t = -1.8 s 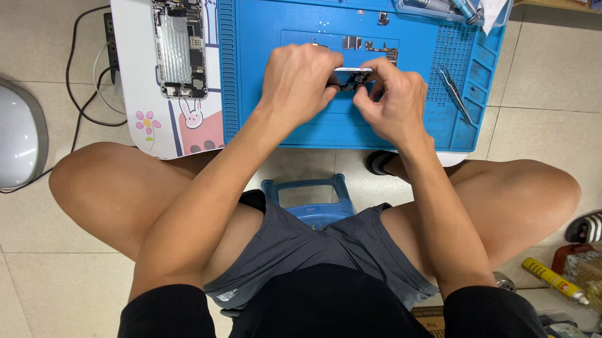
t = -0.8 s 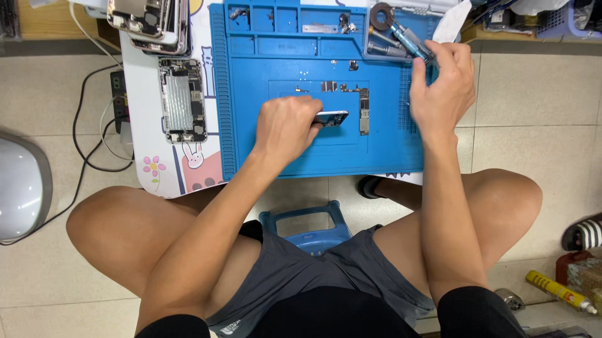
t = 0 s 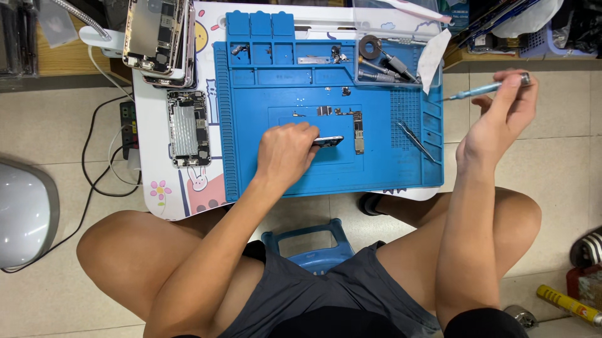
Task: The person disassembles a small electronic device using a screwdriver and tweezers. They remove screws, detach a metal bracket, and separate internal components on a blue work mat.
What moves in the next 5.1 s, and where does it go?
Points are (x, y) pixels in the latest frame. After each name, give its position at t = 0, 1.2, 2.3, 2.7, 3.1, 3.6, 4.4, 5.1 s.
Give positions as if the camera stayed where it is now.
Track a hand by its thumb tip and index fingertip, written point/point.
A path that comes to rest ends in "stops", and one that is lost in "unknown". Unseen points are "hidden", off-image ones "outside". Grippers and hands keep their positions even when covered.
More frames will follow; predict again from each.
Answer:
white-edged phone screen assembly: (322, 142) (321, 143) (322, 142) (314, 147) (306, 145) (306, 144) (313, 142) (307, 145)
light blue precision screwdriver: (487, 88) (407, 100) (413, 119) (346, 148) (338, 141) (329, 146) (338, 170) (337, 169)
left hand: (312, 151)/(311, 145) (312, 151)/(309, 146) (316, 154)/(313, 143) (328, 149)/(330, 143) (326, 141)/(326, 143) (325, 140)/(323, 143) (326, 139)/(332, 140) (328, 140)/(329, 142)
right hand: (515, 78)/(501, 76) (401, 101)/(400, 98) (388, 116)/(388, 115) (331, 149)/(332, 147) (325, 143)/(330, 143) (322, 149)/(328, 142) (331, 159)/(329, 145) (327, 153)/(327, 142)

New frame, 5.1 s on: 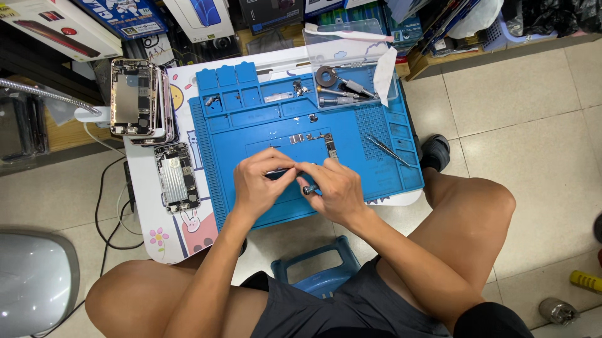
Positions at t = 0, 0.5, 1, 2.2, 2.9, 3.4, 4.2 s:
white-edged phone screen assembly: (278, 173) (285, 174) (284, 178) (286, 174) (289, 175) stops
light blue precision screwdriver: (309, 190) (350, 195) (358, 143) (334, 150) stops
right hand: (300, 177)/(297, 167) (333, 181)/(317, 167) (335, 143)/(331, 143) (320, 149)/(320, 153) (319, 155)/(317, 154) stops

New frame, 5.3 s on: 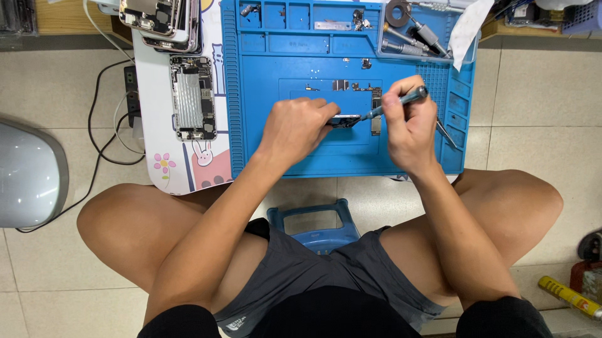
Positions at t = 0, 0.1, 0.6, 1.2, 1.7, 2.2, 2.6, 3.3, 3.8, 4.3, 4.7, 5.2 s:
light blue precision screwdriver: (392, 104) (387, 106) (371, 110) (364, 105) (362, 109) (361, 110) (362, 110) (362, 109) stops
right hand: (392, 90)/(384, 101) (370, 97)/(373, 106) (349, 101)/(361, 112) (343, 98)/(355, 109) (340, 101)/(353, 110) (341, 101)/(353, 111) (339, 101)/(351, 112) (340, 101)/(353, 111) (340, 101)/(353, 110) (340, 100)/(353, 111) (339, 102)/(351, 108) (350, 109)/(348, 100)

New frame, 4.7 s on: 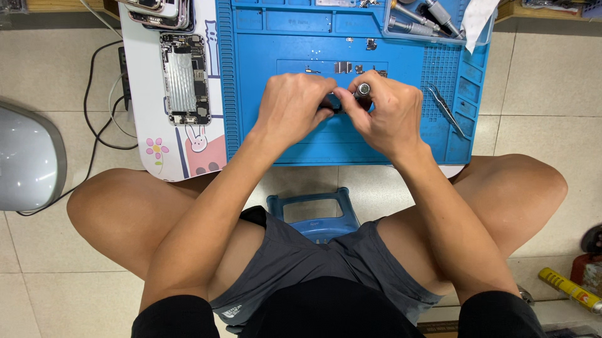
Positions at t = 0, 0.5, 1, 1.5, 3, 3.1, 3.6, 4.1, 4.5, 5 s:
light blue precision screwdriver: (362, 94) (359, 95) (357, 88) (358, 85) (359, 86) (358, 86) (357, 75) (357, 72) (355, 76) (360, 77)
right hand: (339, 85)/(353, 92) (351, 93)/(349, 84) (340, 85)/(349, 76) (344, 83)/(354, 79) (345, 85)/(355, 80) (342, 85)/(355, 80) (346, 78)/(347, 70) (344, 74)/(347, 63) (348, 79)/(348, 67) (352, 78)/(358, 71)

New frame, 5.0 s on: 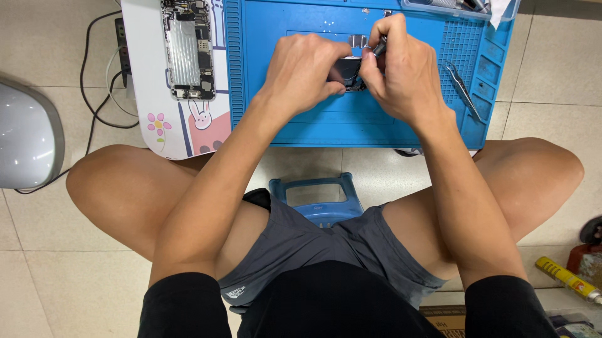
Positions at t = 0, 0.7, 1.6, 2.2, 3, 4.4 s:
white-edged phone screen assembly: (345, 71) (345, 72) (347, 71) (353, 79) (353, 87) (354, 86)
light blue precision screwdriver: (378, 50) (377, 49) (377, 49) (416, 53) (468, 69) (406, 66)
left hand: (340, 86)/(334, 72) (339, 83)/(335, 67) (337, 83)/(333, 70) (335, 83)/(333, 80) (336, 88)/(332, 93) (339, 89)/(353, 66)
right hand: (369, 51)/(377, 43) (367, 51)/(375, 42) (367, 50)/(376, 44) (425, 30)/(441, 27) (491, 59)/(472, 72) (388, 56)/(385, 54)

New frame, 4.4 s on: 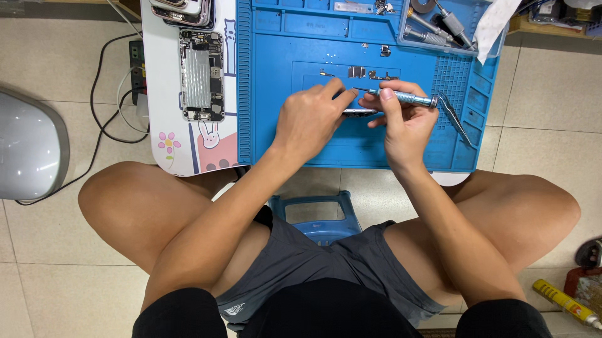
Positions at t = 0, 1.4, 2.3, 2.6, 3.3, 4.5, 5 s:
light blue precision screwdriver: (400, 97) (397, 101) (398, 99) (398, 99) (407, 101) (384, 101) (384, 100)
left hand: (339, 114)/(352, 95) (338, 111)/(353, 91) (340, 108)/(354, 97) (339, 108)/(353, 99) (336, 113)/(340, 106) stops
right hand: (384, 88)/(381, 86) (377, 94)/(376, 89) (379, 92)/(378, 89) (379, 92)/(379, 89) (411, 87)/(394, 98) (368, 92)/(372, 103) (367, 93)/(372, 104)

